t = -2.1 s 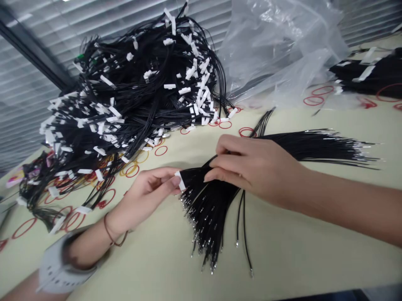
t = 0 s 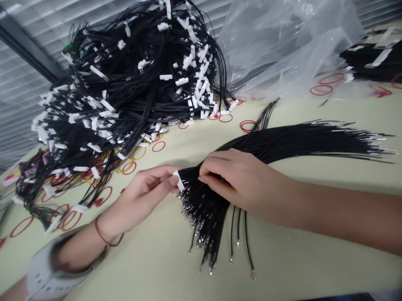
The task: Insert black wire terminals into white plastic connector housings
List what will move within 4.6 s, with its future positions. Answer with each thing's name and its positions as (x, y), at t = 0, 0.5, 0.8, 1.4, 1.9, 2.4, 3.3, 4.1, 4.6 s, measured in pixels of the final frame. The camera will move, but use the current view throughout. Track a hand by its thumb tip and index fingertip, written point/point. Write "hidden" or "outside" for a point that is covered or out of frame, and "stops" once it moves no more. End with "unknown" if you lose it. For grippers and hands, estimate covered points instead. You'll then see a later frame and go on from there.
left hand: (181, 177)/(190, 177) (182, 177)/(190, 179) (182, 178)/(190, 178) (181, 179)/(191, 179) (185, 188)/(200, 181) (185, 181)/(197, 178) (182, 180)/(194, 174) (181, 174)/(190, 168) (182, 177)/(192, 173)
right hand: (203, 176)/(206, 182) (204, 178)/(208, 185) (203, 178)/(206, 185) (203, 180)/(206, 187) (198, 186)/(202, 190) (200, 180)/(203, 188) (199, 184)/(200, 189) (218, 189)/(208, 196) (210, 176)/(208, 181)

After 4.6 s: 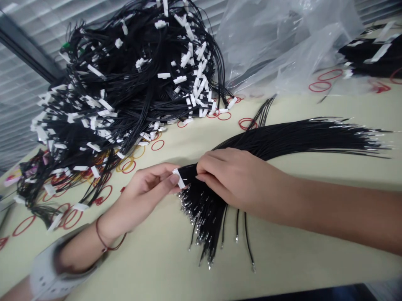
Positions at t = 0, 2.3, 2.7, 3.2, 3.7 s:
wide white connector with black wires: (185, 176) outside hidden hidden hidden
bundle of black wires with metal terminals: (253, 145) (252, 144) (247, 149) (236, 154) (236, 154)
left hand: (180, 175)/(190, 171) (255, 165)/(235, 138) (260, 178)/(252, 145) (188, 171)/(192, 153) (167, 167)/(179, 153)
right hand: (208, 174)/(206, 179) outside (209, 43)/(206, 40) (122, 90)/(115, 76) (102, 43)/(110, 44)

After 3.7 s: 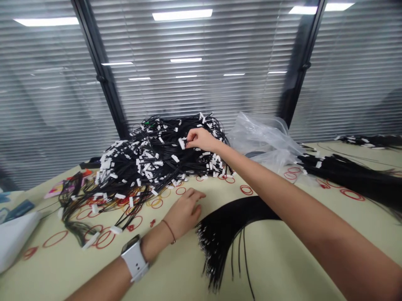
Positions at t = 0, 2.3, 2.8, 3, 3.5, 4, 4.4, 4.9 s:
small white connector with black wires: hidden hidden (230, 154) (230, 151) (236, 144) (259, 95) (252, 148) (225, 184)
bundle of black wires with metal terminals: (241, 212) (241, 212) (241, 212) (241, 212) (243, 207) (247, 208) (255, 209) (247, 209)
right hand: (184, 138)/(185, 137) (220, 118)/(219, 117) (226, 150)/(229, 148) (225, 147)/(228, 145) (229, 138)/(230, 137) (252, 102)/(250, 103) (244, 149)/(243, 155) (247, 181)/(237, 181)

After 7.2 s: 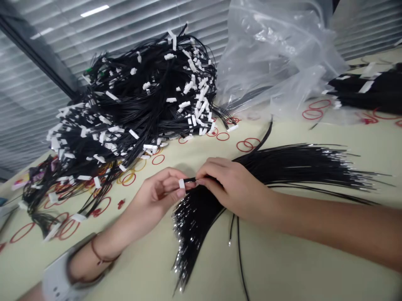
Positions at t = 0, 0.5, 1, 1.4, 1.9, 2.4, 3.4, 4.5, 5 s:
left hand: (189, 189)/(188, 183) (192, 192)/(191, 185) (192, 191)/(192, 186) (193, 192)/(192, 186) (193, 193)/(193, 190) (188, 185)/(187, 180) (188, 189)/(193, 181) (194, 195)/(196, 185) (197, 196)/(199, 184)
right hand: (202, 179)/(201, 185) (201, 185)/(202, 191) (200, 187)/(202, 192) (199, 187)/(199, 193) (197, 187)/(197, 194) (201, 207)/(204, 206) (202, 184)/(205, 188) (203, 186)/(206, 192) (200, 187)/(204, 192)

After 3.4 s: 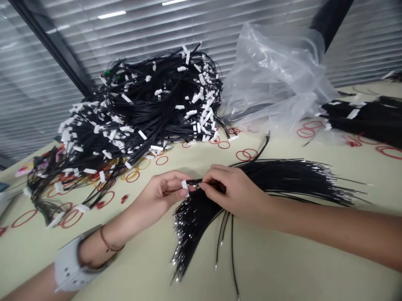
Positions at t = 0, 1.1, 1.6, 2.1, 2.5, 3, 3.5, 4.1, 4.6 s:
small white connector with black wires: (190, 182) (193, 186) (194, 188) (198, 195) (193, 177) (190, 179) (191, 180) stops
left hand: (191, 189)/(195, 182) (196, 194)/(198, 186) (198, 196)/(201, 185) (201, 200)/(203, 192) (193, 184)/(196, 175) (190, 188)/(194, 181) (191, 186)/(195, 180) (194, 188)/(197, 182) (194, 188)/(196, 180)
right hand: (204, 185)/(206, 189) (205, 187)/(207, 192) (202, 187)/(204, 193) (201, 191)/(205, 198) (204, 206)/(200, 204) (205, 187)/(204, 194) (208, 184)/(207, 188) stops

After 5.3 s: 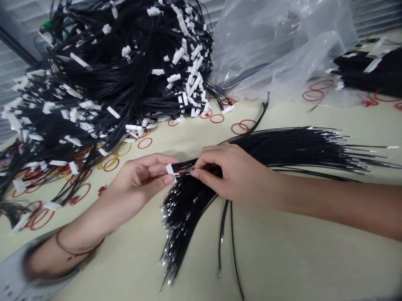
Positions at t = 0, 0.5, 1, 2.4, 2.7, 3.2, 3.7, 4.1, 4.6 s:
small white connector with black wires: (178, 168) (177, 169) (178, 168) (180, 173) (183, 175) (184, 176) (184, 177) (184, 178) (182, 179)
left hand: (179, 175)/(183, 165) (179, 176)/(185, 165) (178, 176)/(184, 167) (181, 179)/(187, 170) (183, 181)/(190, 166) (184, 182)/(191, 165) (185, 185)/(192, 169) (186, 184)/(193, 168) (186, 188)/(192, 175)
right hand: (198, 171)/(200, 179) (198, 174)/(199, 180) (197, 172)/(200, 179) (197, 175)/(197, 180) (194, 175)/(197, 181) (196, 177)/(188, 170) (194, 178)/(193, 173) (191, 179)/(192, 172) (193, 181)/(191, 185)

